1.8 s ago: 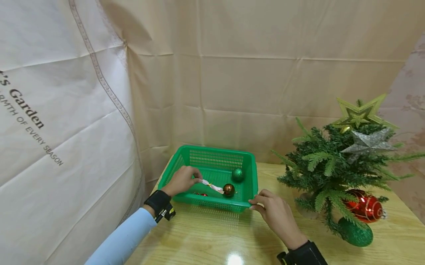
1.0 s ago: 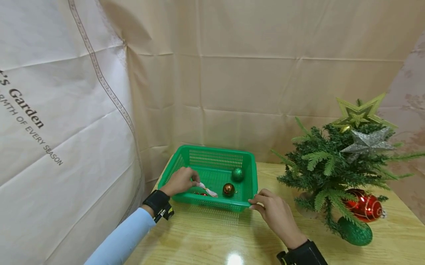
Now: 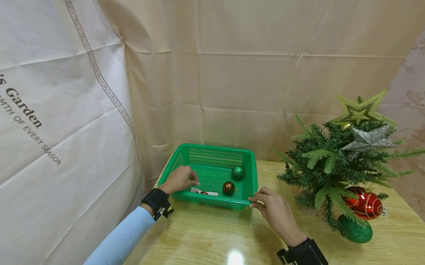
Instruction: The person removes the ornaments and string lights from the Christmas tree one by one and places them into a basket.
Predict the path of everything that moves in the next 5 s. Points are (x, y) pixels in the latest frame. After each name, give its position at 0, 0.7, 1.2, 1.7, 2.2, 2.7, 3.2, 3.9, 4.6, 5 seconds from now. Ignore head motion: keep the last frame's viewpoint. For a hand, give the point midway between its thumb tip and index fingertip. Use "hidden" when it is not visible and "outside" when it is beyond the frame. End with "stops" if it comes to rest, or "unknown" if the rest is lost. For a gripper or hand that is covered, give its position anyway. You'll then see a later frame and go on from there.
silver glitter star: (369, 141) (369, 141) (369, 141) (368, 143) (365, 142) hidden hidden (321, 163) (313, 160) (299, 152)
left hand: (200, 184) (285, 164) (313, 163) (316, 167) (315, 170) (314, 172) (310, 163) (304, 155) (292, 154) (279, 148)
right hand: (251, 205) (276, 202) unknown

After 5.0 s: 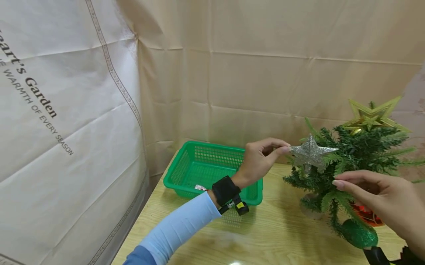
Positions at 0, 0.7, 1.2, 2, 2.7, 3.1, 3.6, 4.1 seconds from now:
silver glitter star: (311, 154) (286, 147) (277, 147) (272, 151) (267, 151) (263, 152) (258, 153) (253, 156)
left hand: (289, 149) (268, 146) (261, 147) (256, 150) (251, 151) (248, 151) (243, 153) (239, 154)
right hand: (338, 180) (262, 203) (257, 203) stops

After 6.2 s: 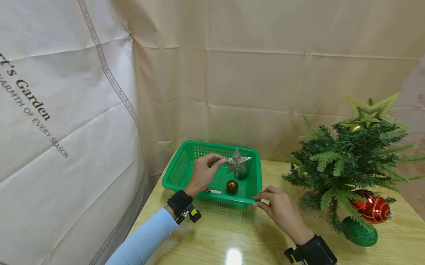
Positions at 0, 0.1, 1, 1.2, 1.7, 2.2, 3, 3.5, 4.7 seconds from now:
silver glitter star: (237, 163) (237, 162) (237, 168) (236, 168) (234, 171) (231, 172) (228, 176) (227, 178) (219, 183)
left hand: (225, 160) (225, 161) (225, 164) (225, 164) (223, 166) (220, 168) (218, 170) (218, 171) (213, 175)

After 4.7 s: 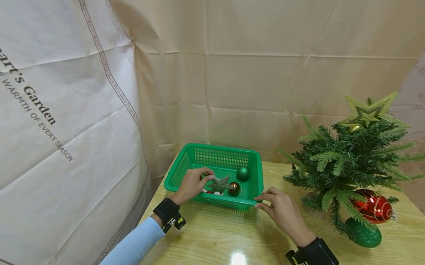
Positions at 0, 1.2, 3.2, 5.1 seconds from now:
large red bauble with swirl pattern: (373, 208) (373, 208) (373, 208) (381, 202)
left hand: (215, 177) (211, 180) (312, 188) (311, 191)

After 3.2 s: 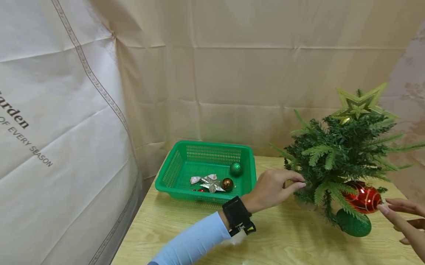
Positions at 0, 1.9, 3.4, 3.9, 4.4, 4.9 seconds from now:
large red bauble with swirl pattern: (363, 198) (371, 195) (389, 197) (364, 204) (336, 212) (309, 208)
left hand: (304, 183) (303, 186) (303, 187) (302, 183) (307, 187) (304, 193)

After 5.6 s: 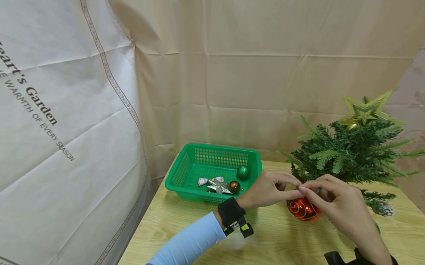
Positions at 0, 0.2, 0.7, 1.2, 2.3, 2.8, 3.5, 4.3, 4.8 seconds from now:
large red bauble with swirl pattern: (305, 205) (300, 203) (283, 193) (273, 183) (266, 180) (263, 178) (256, 176) (251, 176) (249, 176)
left hand: (302, 191) (299, 189) (281, 180) (270, 171) (263, 168) (258, 167) (251, 166) (246, 166) (245, 166)
right hand: (302, 190) (303, 189) (297, 198) (269, 207) (257, 203) stops

